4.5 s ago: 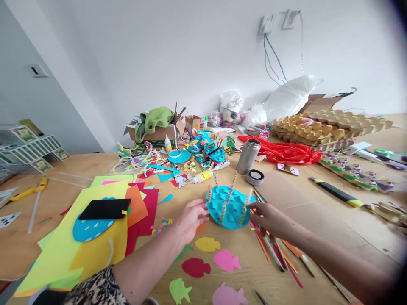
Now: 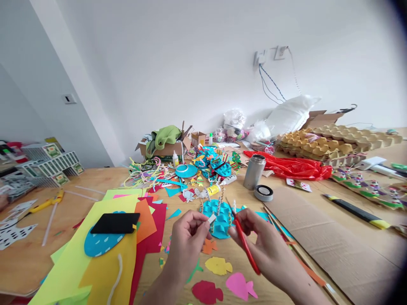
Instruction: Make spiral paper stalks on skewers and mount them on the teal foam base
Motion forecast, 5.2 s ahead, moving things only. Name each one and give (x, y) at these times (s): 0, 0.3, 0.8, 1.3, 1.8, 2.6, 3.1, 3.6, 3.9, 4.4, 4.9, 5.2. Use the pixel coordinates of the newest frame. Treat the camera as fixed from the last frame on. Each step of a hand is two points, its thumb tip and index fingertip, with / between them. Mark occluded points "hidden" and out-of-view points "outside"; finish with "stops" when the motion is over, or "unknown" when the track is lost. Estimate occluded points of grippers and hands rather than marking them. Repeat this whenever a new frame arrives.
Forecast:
thin white tape roll: (205, 225) (202, 222) (204, 222) (204, 224) (204, 224) (203, 225) (203, 224) (202, 225) (202, 225) (202, 225) (201, 223) (197, 216)
red-handled scissors: (243, 240) (231, 249) (232, 248) (232, 247) (232, 248) (233, 248) (231, 248) (230, 248) (229, 247) (229, 247) (227, 243) (232, 239)
left hand: (210, 221)/(209, 224) (206, 217)/(205, 220) (208, 219)/(209, 221) (210, 220)/(212, 223) (210, 220)/(212, 223) (211, 220)/(212, 223) (210, 221)/(212, 222) (209, 220)/(210, 222) (209, 220)/(210, 221) (208, 219)/(209, 221) (208, 219)/(209, 221) (202, 214)/(201, 210)
right hand: (227, 229)/(238, 234) (216, 243)/(232, 246) (215, 243)/(232, 248) (214, 242)/(231, 250) (213, 242)/(228, 249) (213, 242)/(227, 250) (213, 243)/(228, 251) (212, 242)/(229, 249) (212, 240)/(228, 248) (214, 239)/(231, 246) (219, 235)/(232, 242) (228, 232)/(235, 236)

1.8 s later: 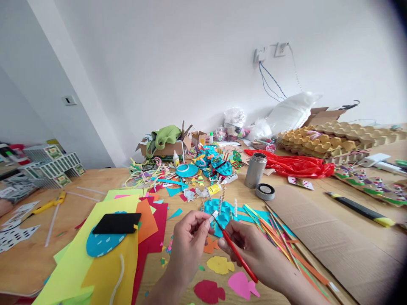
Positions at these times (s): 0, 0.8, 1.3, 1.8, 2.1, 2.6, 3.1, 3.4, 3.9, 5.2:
thin white tape roll: (205, 224) (204, 224) (204, 224) (203, 224) (203, 224) (203, 225) (203, 223) (198, 216) (202, 226) (207, 227)
red-handled scissors: (233, 247) (234, 248) (232, 248) (231, 247) (230, 246) (231, 246) (228, 242) (233, 238) (232, 251) (243, 283)
small white tape piece: hidden hidden hidden hidden hidden hidden (214, 212) (218, 208) (213, 225) (215, 248)
left hand: (211, 220)/(212, 222) (212, 220)/(213, 222) (211, 220)/(213, 222) (210, 220)/(211, 222) (209, 219)/(211, 220) (209, 218)/(210, 221) (209, 218)/(210, 220) (203, 213)/(202, 210) (199, 220)/(205, 227) (214, 244)/(216, 249)
right hand: (214, 241)/(230, 248) (215, 242)/(228, 249) (214, 242)/(229, 250) (213, 241)/(230, 248) (213, 240)/(230, 247) (215, 238)/(232, 245) (220, 234)/(234, 241) (229, 231)/(237, 236) (227, 245)/(234, 248) (238, 281)/(243, 282)

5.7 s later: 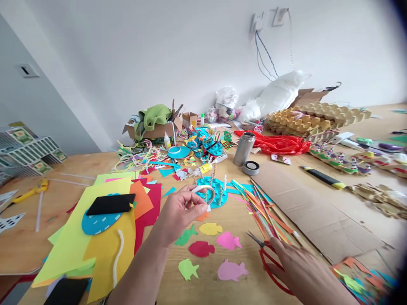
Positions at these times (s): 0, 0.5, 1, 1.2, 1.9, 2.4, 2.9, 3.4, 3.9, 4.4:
thin white tape roll: (203, 197) (210, 201) (211, 202) (211, 202) (208, 199) (202, 198) (174, 235) (195, 293) (200, 297) (202, 299)
red-handled scissors: (270, 257) (276, 262) (283, 270) stops
small white tape piece: (209, 208) (215, 214) (218, 215) (218, 215) (217, 210) (226, 209) (231, 264) (230, 266) stops
left hand: (208, 206)/(208, 211) (214, 211)/(215, 217) (218, 214)/(218, 218) (218, 213)/(219, 218) (214, 208)/(215, 213) (206, 199)/(201, 194) (178, 226)/(176, 192) (219, 284)/(229, 283) (223, 297)/(235, 292) (225, 299)/(237, 292)

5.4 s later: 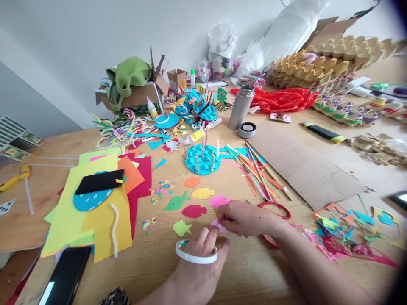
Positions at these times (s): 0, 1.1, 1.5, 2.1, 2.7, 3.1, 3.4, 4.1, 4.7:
thin white tape roll: (196, 252) (197, 250) (199, 252) (194, 248) (185, 242) (191, 244) (191, 243) (191, 229) (196, 231)
left hand: (218, 249)/(226, 242) (217, 247)/(224, 240) (217, 247)/(224, 241) (211, 246)/(226, 240) (214, 262)/(236, 242) (216, 271)/(203, 204) (219, 268)/(204, 205) (203, 232)/(200, 231) (209, 226)/(205, 228)
right hand: (227, 222)/(226, 231) (226, 222)/(226, 230) (220, 219)/(227, 230) (224, 219)/(227, 225) (217, 225)/(221, 228) (209, 240)/(207, 238) (204, 242)/(209, 248) (227, 231)/(222, 221) (287, 227)/(275, 226)

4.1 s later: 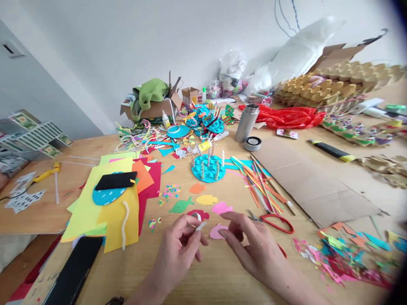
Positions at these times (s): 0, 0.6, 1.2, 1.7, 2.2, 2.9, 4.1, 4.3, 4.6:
thin white tape roll: (194, 227) (199, 229) (201, 230) (204, 229) (200, 225) (205, 229) (208, 225) stops
red-handled scissors: (270, 225) (269, 231) (267, 235) (274, 241) (274, 241) (274, 241) (246, 247) (241, 245) (240, 246)
left hand: (204, 230)/(202, 230) (210, 225)/(206, 228) (214, 225)/(209, 230) (216, 232)/(217, 237) (218, 235)/(223, 237) (215, 226)/(212, 228) (222, 218)/(217, 224) (221, 220)/(216, 225) (222, 222)/(218, 226)
right hand: (226, 232)/(222, 223) (290, 242)/(278, 240) (282, 239)/(278, 245) (253, 237)/(247, 240) (227, 232)/(223, 240) (284, 267)/(263, 254) (232, 253)/(243, 257) (229, 253)/(241, 256) (229, 253)/(242, 256)

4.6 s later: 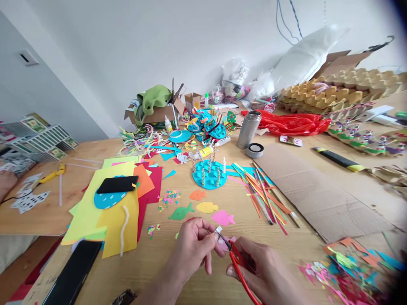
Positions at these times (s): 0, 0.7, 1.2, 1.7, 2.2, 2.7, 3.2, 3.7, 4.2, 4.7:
thin white tape roll: (206, 236) (207, 236) (206, 236) (206, 237) (207, 239) (199, 226) (204, 229) (199, 226) (197, 228) (197, 230)
red-handled scissors: (238, 260) (238, 260) (238, 260) (238, 261) (239, 260) (245, 266) (243, 271) (246, 297) stops
small white tape piece: hidden hidden hidden (219, 230) (221, 229) (220, 240) (217, 249) (215, 236) (216, 237) (219, 233)
left hand: (220, 232)/(216, 236) (221, 232)/(216, 237) (219, 231)/(216, 237) (218, 234)/(216, 238) (218, 238)/(215, 240) (214, 234)/(207, 216) (215, 244)/(212, 224) (213, 231)/(203, 217) (212, 236)/(201, 219) (208, 234)/(201, 218)
right hand: (227, 265)/(242, 270) (226, 265)/(241, 270) (226, 263)/(239, 268) (226, 262)/(241, 268) (230, 258)/(243, 265) (240, 264)/(245, 266) (236, 271)/(243, 274) (250, 290)/(246, 299) (218, 240)/(219, 247) (221, 235)/(227, 244)

